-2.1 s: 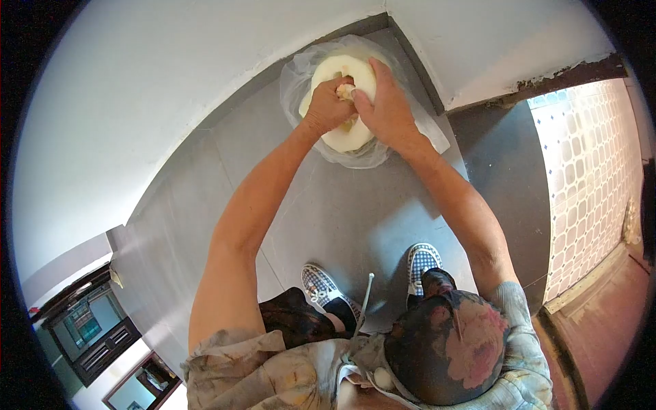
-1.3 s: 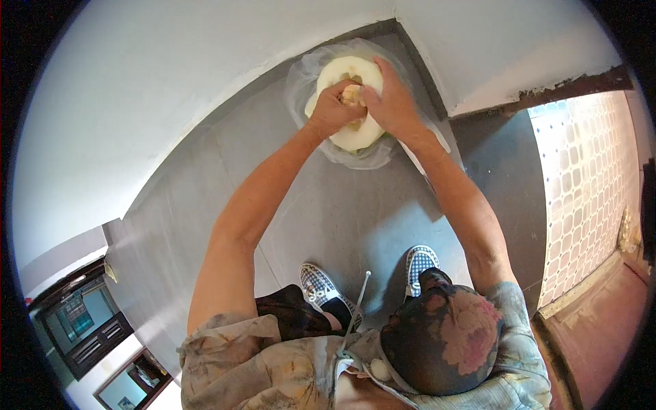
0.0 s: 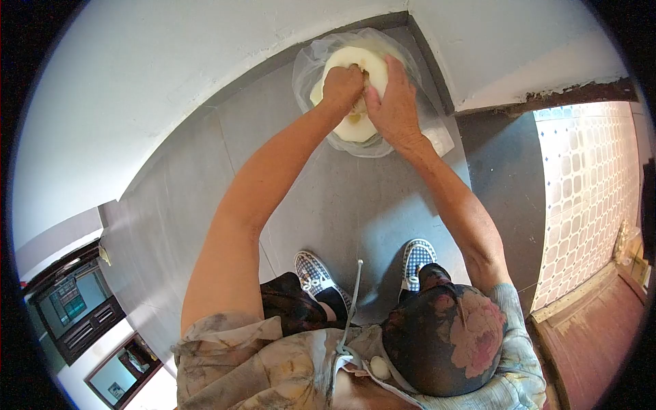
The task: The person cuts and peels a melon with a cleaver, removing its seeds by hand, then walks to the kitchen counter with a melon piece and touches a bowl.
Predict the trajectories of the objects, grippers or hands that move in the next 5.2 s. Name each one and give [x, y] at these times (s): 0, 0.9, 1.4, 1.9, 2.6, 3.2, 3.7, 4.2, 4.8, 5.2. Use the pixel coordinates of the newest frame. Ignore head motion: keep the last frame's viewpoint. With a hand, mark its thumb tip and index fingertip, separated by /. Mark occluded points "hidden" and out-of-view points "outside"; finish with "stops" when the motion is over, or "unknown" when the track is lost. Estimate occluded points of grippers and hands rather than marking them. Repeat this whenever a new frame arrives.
large peeled melon slice: [356, 90] [347, 95] [346, 95] [348, 95] [335, 102] [333, 102] [347, 95] [351, 90] stops
clump of melon seeds and pulp: [361, 100] [351, 110] [352, 112] [353, 103] [343, 111] [342, 108] [352, 100] [355, 94] [356, 88] [358, 84]
left hand: [358, 68]/[353, 77] [346, 77]/[350, 79] [348, 79]/[352, 81] [348, 78]/[353, 88] [337, 81]/[341, 85] [336, 79]/[343, 81] [346, 71]/[357, 73] [352, 68]/[364, 67] [372, 88]/[374, 75] [377, 94]/[373, 83]
right hand: [371, 88]/[389, 57] [358, 94]/[373, 59] [356, 97]/[374, 60] [363, 93]/[376, 58] [341, 96]/[354, 60] [338, 89]/[347, 57] [363, 75]/[370, 48] [364, 67]/[373, 45] [370, 66]/[378, 45] [372, 64]/[378, 43]

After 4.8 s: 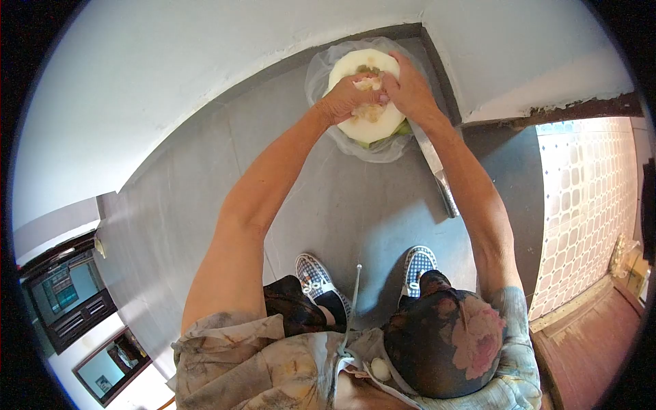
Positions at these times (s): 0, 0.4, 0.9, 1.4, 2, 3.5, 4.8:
large peeled melon slice: [367, 94] [368, 94] [384, 92] [400, 85] [410, 79] [398, 88] [379, 92]
clump of melon seeds and pulp: [369, 94] [372, 90] [360, 80] [329, 67] hidden hidden hidden
left hand: [385, 95]/[387, 83] [390, 101]/[386, 91] [378, 85]/[370, 75] [323, 52]/[317, 51] [358, 66]/[356, 59] [367, 88]/[365, 78] [348, 93]/[346, 80]
right hand: [385, 74]/[393, 54] [386, 72]/[392, 53] [399, 80]/[408, 62] [422, 79]/[436, 57] [439, 79]/[455, 57] [427, 86]/[443, 60] [420, 139]/[427, 121]

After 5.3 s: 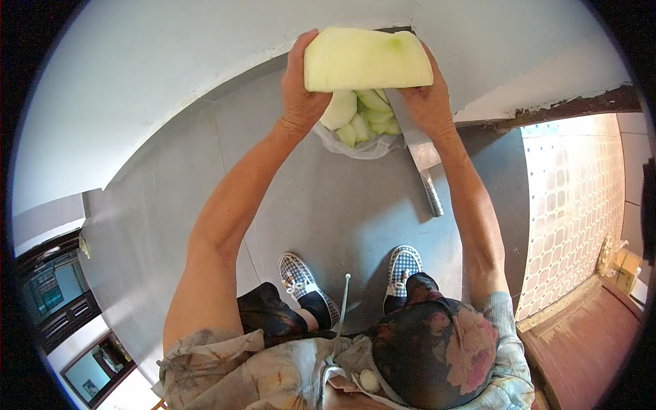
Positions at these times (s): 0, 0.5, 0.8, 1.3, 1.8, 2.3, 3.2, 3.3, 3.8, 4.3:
large peeled melon slice: [367, 60] [357, 47] [354, 50] [359, 50] [350, 65] [340, 73] [350, 86] [351, 87] [348, 91] [350, 94]
steel cleaver: [418, 139] [418, 139] [418, 139] [418, 139] [418, 139] [414, 129] [384, 164] [382, 164] [367, 154] [335, 137]
left hand: [341, 69]/[316, 33] [332, 68]/[305, 40] [327, 62]/[324, 46] [335, 62]/[335, 50] [329, 78]/[328, 73] [324, 88]/[320, 85] [341, 106]/[341, 107] [344, 106]/[339, 106] [345, 113]/[343, 114] [348, 116]/[343, 115]
right hand: [399, 74]/[411, 43] [396, 60]/[406, 16] [394, 61]/[410, 22] [397, 54]/[415, 23] [419, 147]/[428, 127] [426, 173]/[429, 144] [414, 208]/[416, 194] [414, 207]/[416, 193] [408, 198]/[411, 181] [401, 173]/[402, 162]

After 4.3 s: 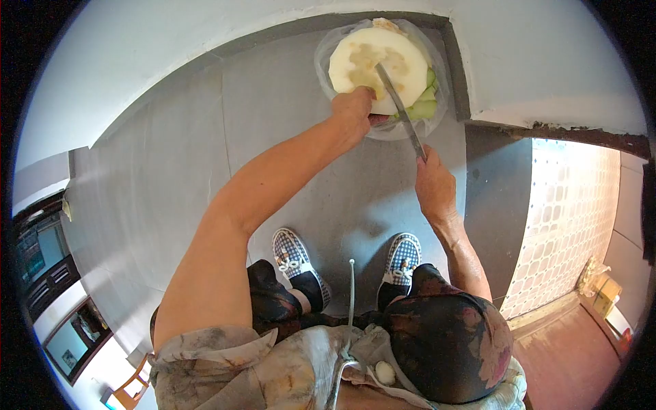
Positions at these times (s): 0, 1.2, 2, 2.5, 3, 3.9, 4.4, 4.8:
large peeled melon slice: [378, 70] [397, 80] [398, 74] [404, 76] [403, 72] [401, 66] [432, 66] [432, 66]
peeled melon wedge: hidden hidden [372, 110] [376, 118] [382, 119] [369, 111] [363, 105] [358, 93]
steel cleaver: [402, 111] [427, 97] [404, 93] [399, 95] [391, 81] [407, 94] [409, 95] [442, 108]
left hand: [374, 92]/[366, 90] [385, 102]/[378, 98] [375, 98]/[376, 101] [380, 107]/[380, 108] [386, 112]/[385, 106] [369, 117]/[371, 106] [365, 114]/[367, 100] [356, 87]/[357, 78]
right hand: [422, 160]/[423, 149] [429, 150]/[431, 136] [436, 146]/[432, 130] [442, 140]/[434, 127] [434, 123]/[425, 110] [421, 117]/[422, 115] [424, 117]/[428, 115] [433, 138]/[432, 131]

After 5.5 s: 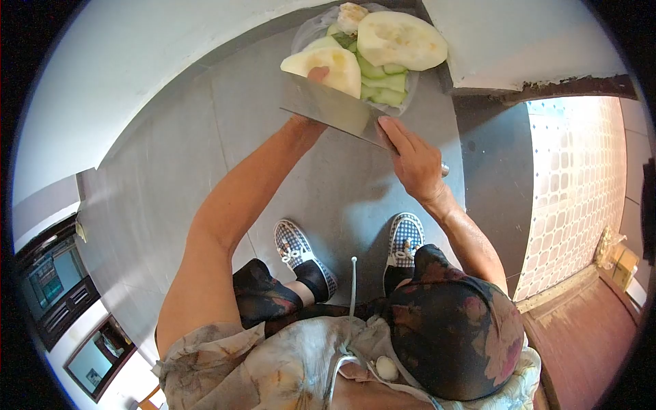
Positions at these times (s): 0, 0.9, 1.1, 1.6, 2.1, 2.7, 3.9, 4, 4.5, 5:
peeled melon wedge: [326, 72] [327, 78] [325, 79] [322, 80] [315, 93] [313, 91] [317, 87] [317, 86] [324, 82] [328, 84]
steel cleaver: [338, 111] [331, 113] [332, 116] [334, 112] [354, 93] [368, 79] [368, 86] [360, 85] [347, 126] [352, 121]
left hand: [328, 67]/[336, 63] [345, 100]/[340, 81] [346, 103]/[340, 85] [346, 103]/[344, 89] [336, 88]/[329, 83] [323, 93]/[326, 87] [291, 59]/[334, 59] [289, 60]/[331, 58] [297, 60]/[330, 64] [303, 63]/[337, 67]
right hand: [391, 143]/[386, 123] [384, 140]/[380, 120] [381, 137]/[380, 120] [383, 134]/[379, 114] [402, 126]/[395, 111] [395, 115]/[408, 125] [398, 124]/[398, 112] [400, 124]/[395, 110] [399, 147]/[393, 127] [399, 135]/[395, 116]

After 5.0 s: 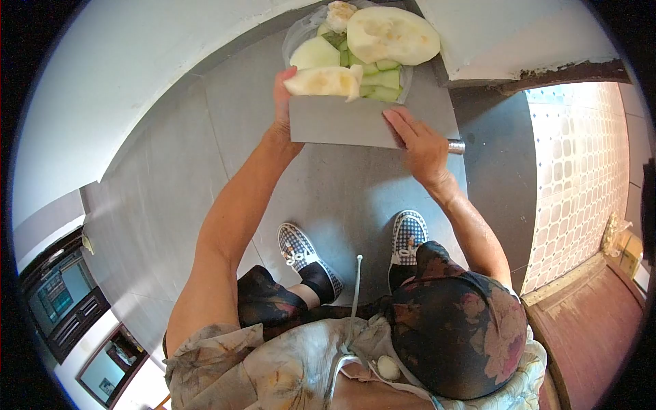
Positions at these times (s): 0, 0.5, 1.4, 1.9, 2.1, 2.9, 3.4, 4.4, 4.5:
peeled melon wedge: [320, 85] [317, 92] [322, 105] [318, 94] [318, 90] [307, 77] [305, 75] [301, 65] [304, 66]
steel cleaver: [346, 122] [358, 118] [366, 86] [375, 81] [378, 76] [377, 99] [362, 110] [356, 115] [357, 115]
left hand: [293, 67]/[328, 67] [293, 76]/[335, 74] [292, 79]/[334, 71] [286, 71]/[332, 65] [285, 67]/[333, 61] [275, 55]/[322, 48] [288, 55]/[326, 46] [277, 48]/[302, 48] [280, 47]/[304, 48]
right hand: [395, 133]/[390, 114] [404, 117]/[397, 100] [397, 126]/[398, 119] [403, 125]/[406, 124] [402, 124]/[407, 129] [401, 149]/[404, 157] [380, 153]/[383, 162] [382, 164]/[388, 177] [381, 164]/[387, 174]

